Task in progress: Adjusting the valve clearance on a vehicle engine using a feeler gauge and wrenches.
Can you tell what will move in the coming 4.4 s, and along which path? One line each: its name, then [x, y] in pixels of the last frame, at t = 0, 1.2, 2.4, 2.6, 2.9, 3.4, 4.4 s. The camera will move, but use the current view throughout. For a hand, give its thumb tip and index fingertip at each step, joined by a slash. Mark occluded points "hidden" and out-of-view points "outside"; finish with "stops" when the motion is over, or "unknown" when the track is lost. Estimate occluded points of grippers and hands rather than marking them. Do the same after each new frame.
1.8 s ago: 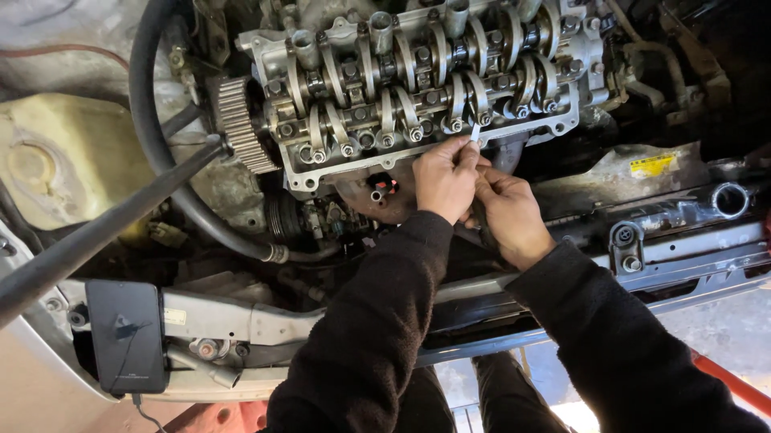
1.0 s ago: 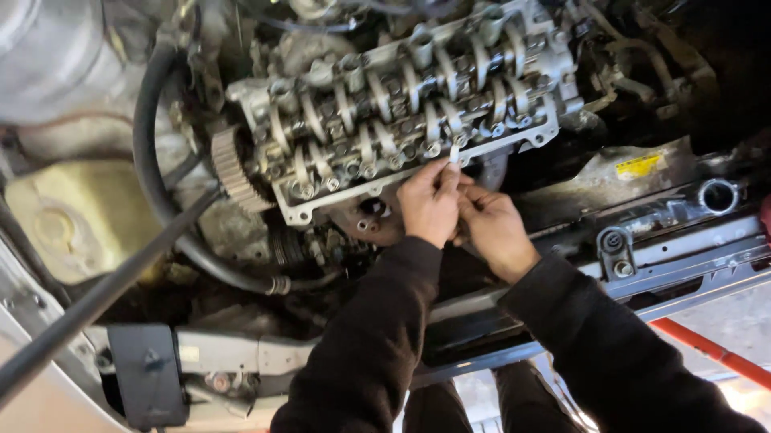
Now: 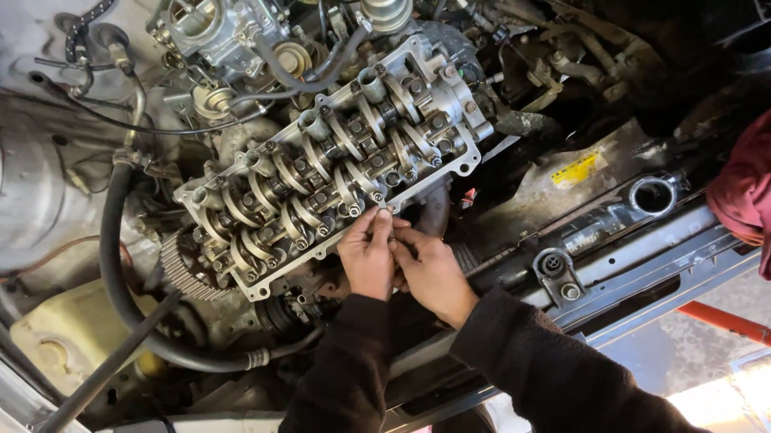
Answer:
thin metal feeler gauge: [383, 209] [374, 219] [298, 424] [299, 424] [296, 425] [297, 429] outside
left hand: [385, 213]/[391, 207] [378, 228]/[386, 225] outside outside outside outside outside
right hand: [391, 243]/[387, 242] [386, 264]/[380, 269] [360, 212]/[379, 203] [359, 211]/[379, 204] [332, 230]/[357, 217] [339, 219]/[368, 217] [307, 241]/[328, 232]

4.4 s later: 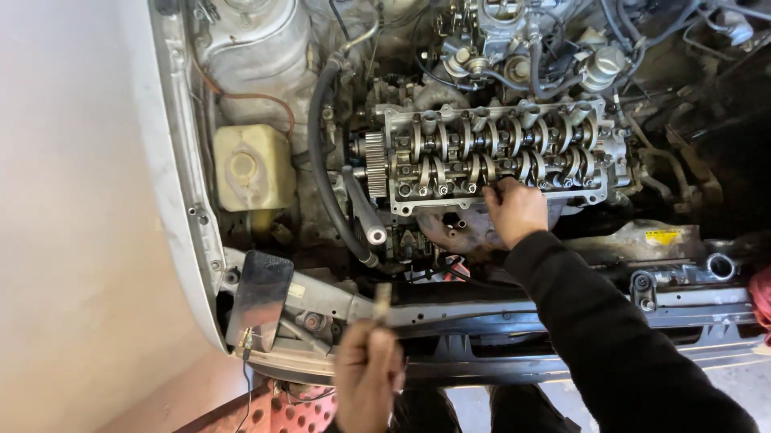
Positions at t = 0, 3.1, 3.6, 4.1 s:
thin metal feeler gauge: [382, 307] hidden hidden [200, 82]
long-handled socket wrench: [363, 207] [334, 259] [297, 233] [275, 167]
right hand: [484, 189]/[501, 190] [345, 175]/[348, 177] [351, 177]/[352, 182] [364, 184]/[362, 185]

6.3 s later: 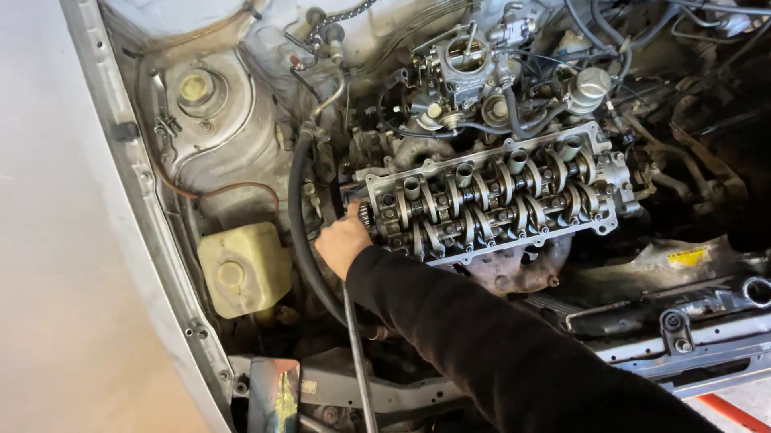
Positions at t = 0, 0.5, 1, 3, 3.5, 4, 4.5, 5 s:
thin metal feeler gauge: hidden hidden [126, 350] hidden hidden hidden [149, 271] [209, 320]
long-handled socket wrench: [358, 349] [340, 347] [269, 304] [358, 344] [358, 340] [339, 338] [337, 324] [334, 305]
right hand: [330, 245]/[335, 250] [328, 244]/[334, 249] [345, 241]/[342, 235] [329, 240]/[331, 241] [326, 239]/[327, 236] [330, 233]/[330, 238] [341, 244]/[325, 241] [353, 256]/[338, 253]

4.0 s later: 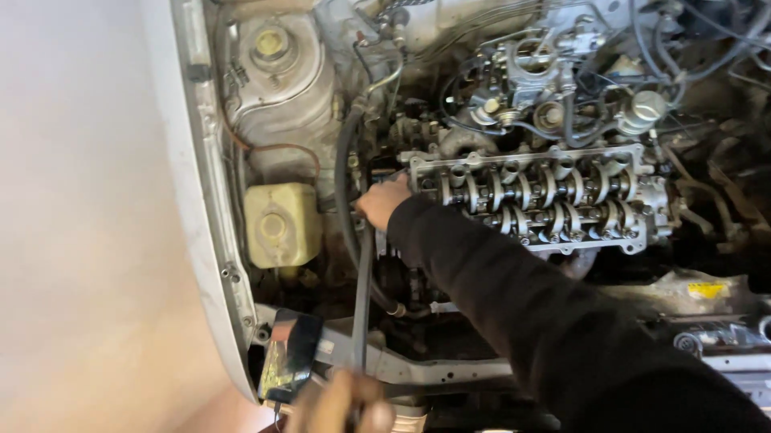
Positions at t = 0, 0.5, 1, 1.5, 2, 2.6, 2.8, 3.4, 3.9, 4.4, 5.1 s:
thin metal feeler gauge: hidden [316, 161] [363, 210] [414, 262] [273, 277] hidden hidden hidden hidden hidden hidden
long-handled socket wrench: [363, 307] [369, 290] [377, 267] [389, 236] [326, 247] [359, 287] [355, 298] [367, 322] [389, 361] [386, 378] [391, 392]
right hand: [371, 206]/[370, 212] [381, 218]/[364, 213] [390, 232]/[374, 227] [372, 233]/[363, 225] [366, 215]/[361, 213] [367, 218]/[369, 224] [369, 219]/[371, 223] [385, 234]/[381, 223] [519, 244]/[539, 255] [515, 245]/[533, 248] [490, 243]/[507, 253]

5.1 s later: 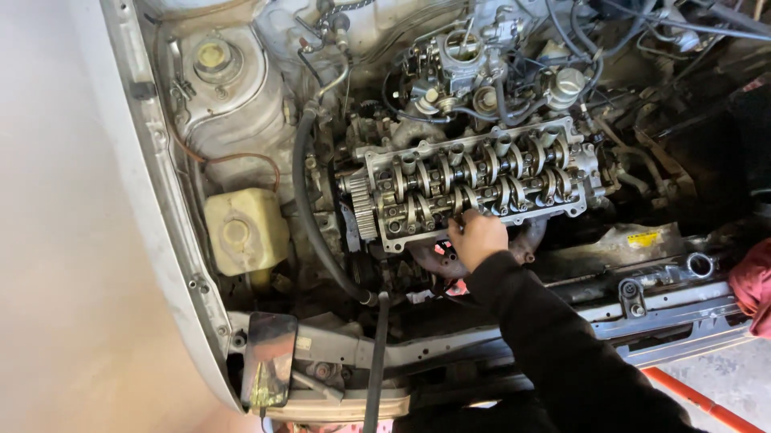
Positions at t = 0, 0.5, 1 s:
long-handled socket wrench: [376, 370] [382, 370] outside
left hand: [222, 306]/[236, 297] [201, 414]/[232, 380] outside
right hand: [450, 221]/[467, 229] [452, 218]/[472, 223] outside

